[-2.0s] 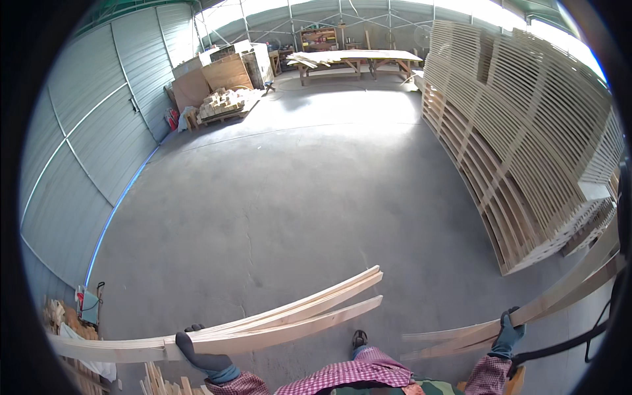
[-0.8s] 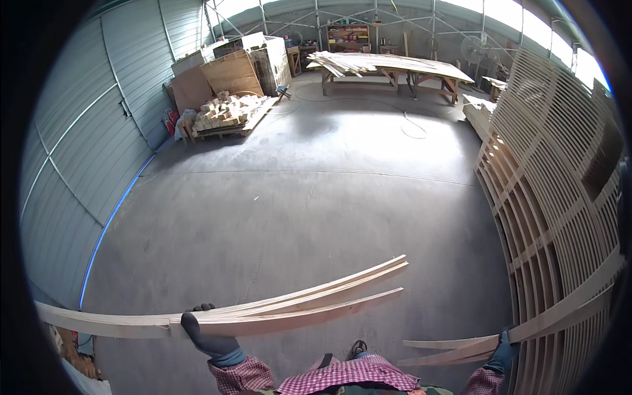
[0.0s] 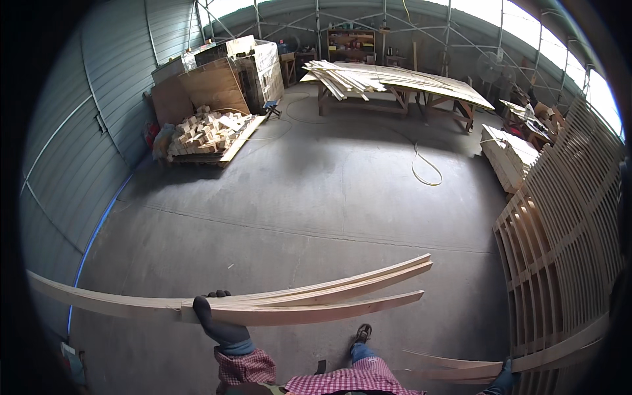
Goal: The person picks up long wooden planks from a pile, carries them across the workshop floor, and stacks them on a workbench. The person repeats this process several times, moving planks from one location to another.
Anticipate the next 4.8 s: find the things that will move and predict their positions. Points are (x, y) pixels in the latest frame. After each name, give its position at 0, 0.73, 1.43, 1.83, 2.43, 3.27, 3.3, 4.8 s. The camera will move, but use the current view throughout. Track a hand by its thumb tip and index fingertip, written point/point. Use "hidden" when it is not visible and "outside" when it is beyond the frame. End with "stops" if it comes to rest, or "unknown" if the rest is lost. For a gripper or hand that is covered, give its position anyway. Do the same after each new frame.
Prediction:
bundle of long pale wooden planks: (232, 309) (321, 135) (368, 81) (379, 77) (390, 69) (402, 69) (402, 69) (406, 77)
small bundle of long wooden planks: (518, 363) (505, 214) (478, 138) (470, 110) (459, 85) (431, 65) (429, 65) (412, 81)
pair of long thin wooden planks: hidden (378, 70) (378, 70) (378, 70) (378, 70) (378, 70) (378, 70) (392, 82)
left hand: (195, 297)/(207, 295) (302, 124)/(302, 131) (354, 71)/(356, 77) (367, 68)/(368, 73) (384, 64)/(385, 67) (399, 65)/(400, 68) (399, 65)/(400, 67) (396, 80)/(392, 82)
right hand: (510, 358)/(516, 358) (493, 217)/(499, 215) (470, 141)/(475, 142) (461, 116)/(463, 114) (455, 96)/(456, 95) (441, 71)/(441, 68) (440, 70)/(440, 68) (419, 85)/(414, 80)

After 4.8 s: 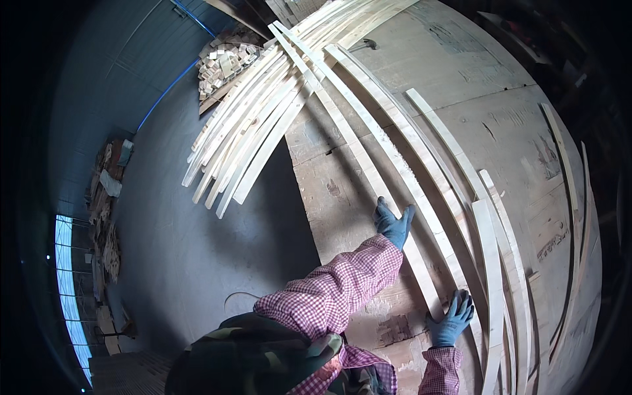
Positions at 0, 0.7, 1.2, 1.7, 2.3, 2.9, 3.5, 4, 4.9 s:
bundle of long pale wooden planks: (479, 242) (483, 236) (484, 239) (512, 257) (464, 140) stops
small bundle of long wooden planks: (509, 252) (509, 252) (509, 252) (533, 268) (427, 125) stops
pair of long thin wooden planks: (400, 197) (444, 208) (445, 226) (486, 229) (487, 169) stops
few wide knotty wooden planks: (291, 99) (291, 99) (291, 99) (291, 99) (291, 99) (291, 99) (297, 105) (307, 115) (374, 335)
left hand: (409, 210)/(378, 199) (475, 231)/(459, 227) (450, 188)/(446, 190) (507, 244)/(496, 242) (354, 259)/(351, 240) (222, 206)/(213, 207) (236, 212)/(238, 210) (240, 238)/(244, 226) (350, 268)/(362, 273)
right hand: (431, 315)/(459, 291) (489, 337)/(501, 329) (486, 332)/(516, 306) (505, 365)/(530, 349) (411, 356)/(428, 348) (300, 260)/(310, 254) (250, 191)/(257, 198) (251, 207)/(266, 205) outside

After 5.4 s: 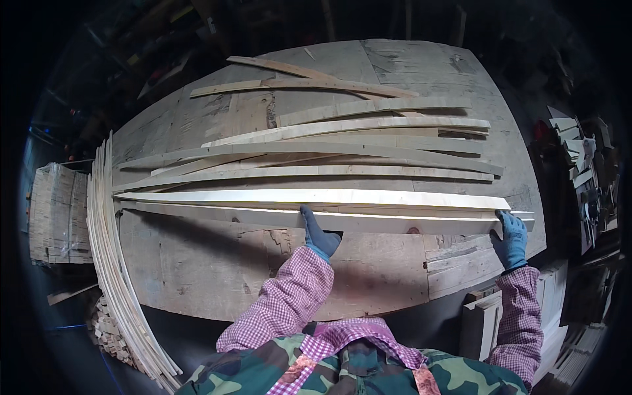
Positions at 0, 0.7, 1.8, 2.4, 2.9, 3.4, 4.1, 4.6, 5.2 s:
few wide knotty wooden planks: (326, 209) (296, 189) (269, 142) stops
thick bunch of long wooden planks: (109, 252) (109, 252) (109, 252) (109, 252) (109, 252) (138, 299) (139, 306) (144, 303) (172, 279)
left hand: (305, 206)/(324, 205) (253, 188)/(253, 205) (256, 346)/(249, 345) outside (179, 394)/outside (176, 376)/(173, 378) (169, 380)/(180, 378) (153, 382)/(159, 374) (212, 350)/(218, 343)
right hand: (494, 233)/(500, 212) (404, 177)/(395, 186) (361, 301)/(354, 295) (224, 339)/(224, 337) (187, 358)/(195, 356) (184, 367)/(190, 362) (173, 368)/(177, 367) (157, 361)/(164, 356) (207, 342)/(216, 340)

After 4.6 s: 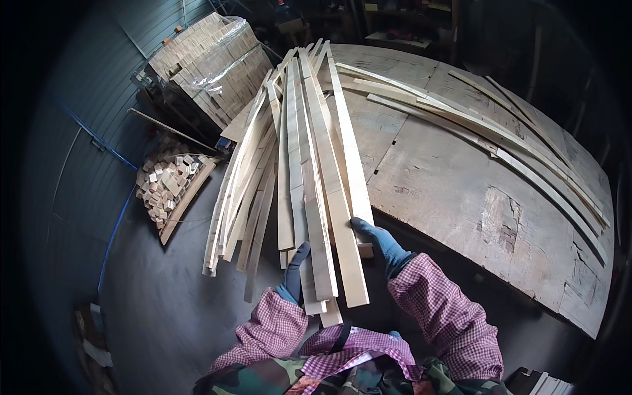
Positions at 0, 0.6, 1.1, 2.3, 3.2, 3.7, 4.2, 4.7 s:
thick bunch of long wooden planks: (321, 173) (409, 173) (482, 163) (545, 195) (518, 182) (520, 170) (474, 136) (474, 136)
left hand: (309, 247)/(327, 244) (447, 255)/(454, 253) (551, 247)/(551, 232) (551, 232)/(539, 228) (511, 193)/(497, 195) (527, 192)/(513, 187) (483, 320)/(468, 323) (401, 341)/(391, 340)
right hand: (354, 225)/(352, 230) (478, 236)/(465, 246) (567, 214)/(554, 221) (585, 250)/(580, 248) (573, 238)/(566, 243) (573, 222)/(567, 229) (568, 266)/(563, 270) (494, 290)/(491, 286)

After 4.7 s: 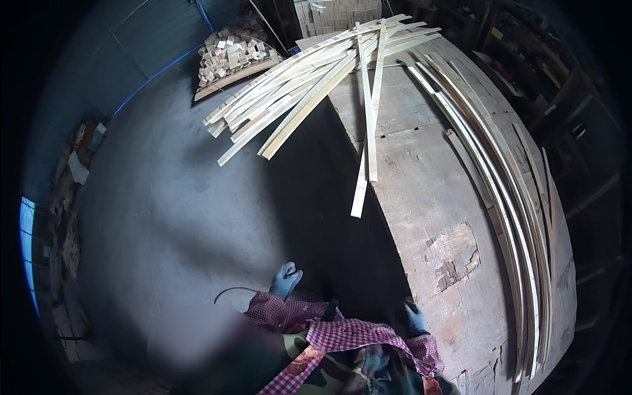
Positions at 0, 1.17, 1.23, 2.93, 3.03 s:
two narrow crossed wooden slats: (370, 109) (397, 91) (403, 95) (489, 162) (489, 162)
left hand: (299, 273)/(294, 267) (256, 190)/(255, 188) (264, 181)/(263, 179) (243, 108)/(243, 118) (245, 106)/(245, 116)
right hand: (404, 305)/(404, 301) (419, 183)/(432, 179) (439, 188)/(449, 184) (266, 128)/(265, 138) (257, 135)/(268, 141)

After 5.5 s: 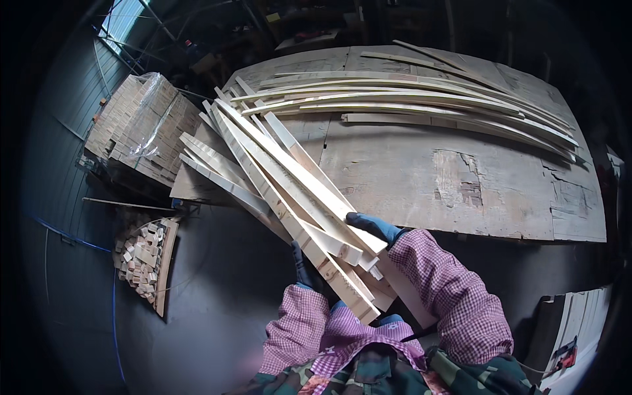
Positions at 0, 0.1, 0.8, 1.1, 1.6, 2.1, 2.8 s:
large bunch of knotty wooden planks: (296, 197) (305, 198) (364, 122) (362, 129) (405, 127) (399, 113) (358, 125)
left hand: (298, 243)/(312, 231) (306, 243)/(318, 232) (411, 160)/(419, 159) (420, 157)/(429, 158) (516, 141)/(515, 152) (404, 181)/(402, 186) (279, 151)/(288, 157)
right hand: (352, 218)/(344, 221) (361, 215)/(353, 222) (452, 131)/(442, 146) (457, 124)/(449, 138) (553, 105)/(544, 97) (525, 139)/(519, 126) (460, 140)/(448, 153)

